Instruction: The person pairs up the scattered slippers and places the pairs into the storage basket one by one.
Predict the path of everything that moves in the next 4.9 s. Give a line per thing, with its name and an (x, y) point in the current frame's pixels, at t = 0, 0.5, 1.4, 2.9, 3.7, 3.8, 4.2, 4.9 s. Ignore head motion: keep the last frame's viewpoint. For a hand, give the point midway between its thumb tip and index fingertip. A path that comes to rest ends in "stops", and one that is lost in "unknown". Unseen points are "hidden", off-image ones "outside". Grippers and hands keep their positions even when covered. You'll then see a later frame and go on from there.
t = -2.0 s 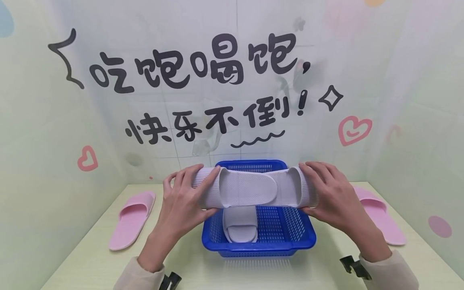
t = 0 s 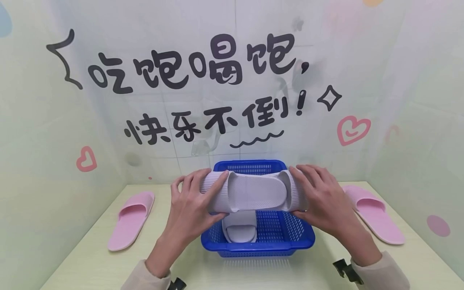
lavender slipper: (238, 192) (240, 192) (245, 194) (247, 197) (250, 200) (251, 202) (251, 205) (262, 175)
lavender slipper: (279, 191) (275, 192) (270, 193) (267, 196) (265, 200) (264, 202) (263, 205) (274, 191)
left hand: (221, 195) (223, 196) (226, 198) (233, 202) (239, 205) (241, 206) (245, 210) (212, 178)
right hand: (284, 192) (281, 192) (275, 200) (273, 203) (267, 208) (264, 210) (259, 214) (270, 199)

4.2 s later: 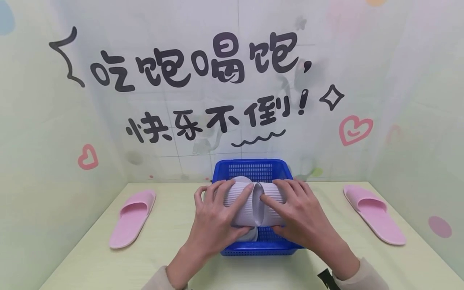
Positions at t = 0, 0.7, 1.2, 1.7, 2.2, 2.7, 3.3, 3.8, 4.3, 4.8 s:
lavender slipper: (252, 204) (263, 174) (272, 176) (270, 191) (269, 198) stops
lavender slipper: (264, 204) (276, 190) (280, 197) (274, 207) (272, 211) stops
pink slipper: (133, 218) (133, 218) (133, 218) (133, 218) (133, 218) (133, 218) (133, 218) (134, 221) (144, 225) (146, 223)
pink slipper: (374, 214) (374, 214) (374, 214) (374, 214) (374, 214) (374, 214) (374, 214) (375, 217) (361, 225) (357, 227)
left hand: (246, 209) (214, 177) (214, 195) (211, 198) (211, 197) (212, 193) (152, 193) (145, 206) (141, 215) (139, 216)
right hand: (260, 213) (271, 198) (262, 188) (259, 199) (259, 202) (262, 192) (331, 189) (344, 201) (352, 208) (358, 218)

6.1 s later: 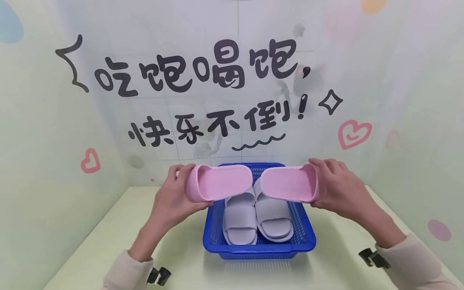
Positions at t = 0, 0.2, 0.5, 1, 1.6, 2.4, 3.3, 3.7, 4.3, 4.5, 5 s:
pink slipper: (213, 182) (220, 183) (222, 184) (224, 187) (229, 188) (235, 191) (241, 196) (245, 197) (251, 199) (252, 201) (253, 204)
pink slipper: (297, 183) (294, 181) (293, 184) (288, 187) (286, 188) (279, 191) (270, 194) (267, 195) (267, 198) (266, 199) (264, 204)
left hand: (198, 185) (204, 185) (207, 185) (210, 188) (215, 190) (221, 192) (228, 197) (228, 199) (237, 203) (239, 204) (244, 209)
right hand: (303, 183) (299, 182) (296, 186) (293, 188) (289, 189) (280, 192) (273, 195) (270, 197) (269, 198) (265, 201) (259, 205)

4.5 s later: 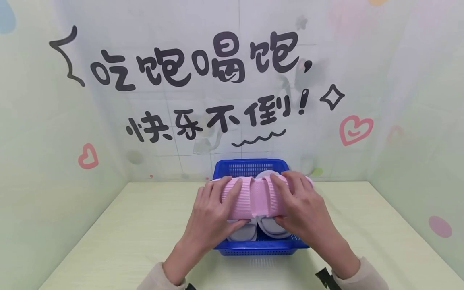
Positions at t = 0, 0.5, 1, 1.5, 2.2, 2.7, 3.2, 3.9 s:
pink slipper: (252, 198) (253, 202) (249, 200) (251, 199) (265, 180) (256, 179) (258, 182) hidden
pink slipper: (267, 197) (265, 202) (263, 202) (265, 205) (274, 196) (263, 192) (248, 191) hidden
left hand: (239, 201) (244, 206) (241, 204) (242, 204) (210, 185) (211, 193) (210, 192) unknown
right hand: (265, 198) (259, 202) (253, 212) (260, 209) (268, 192) (251, 182) (257, 181) unknown

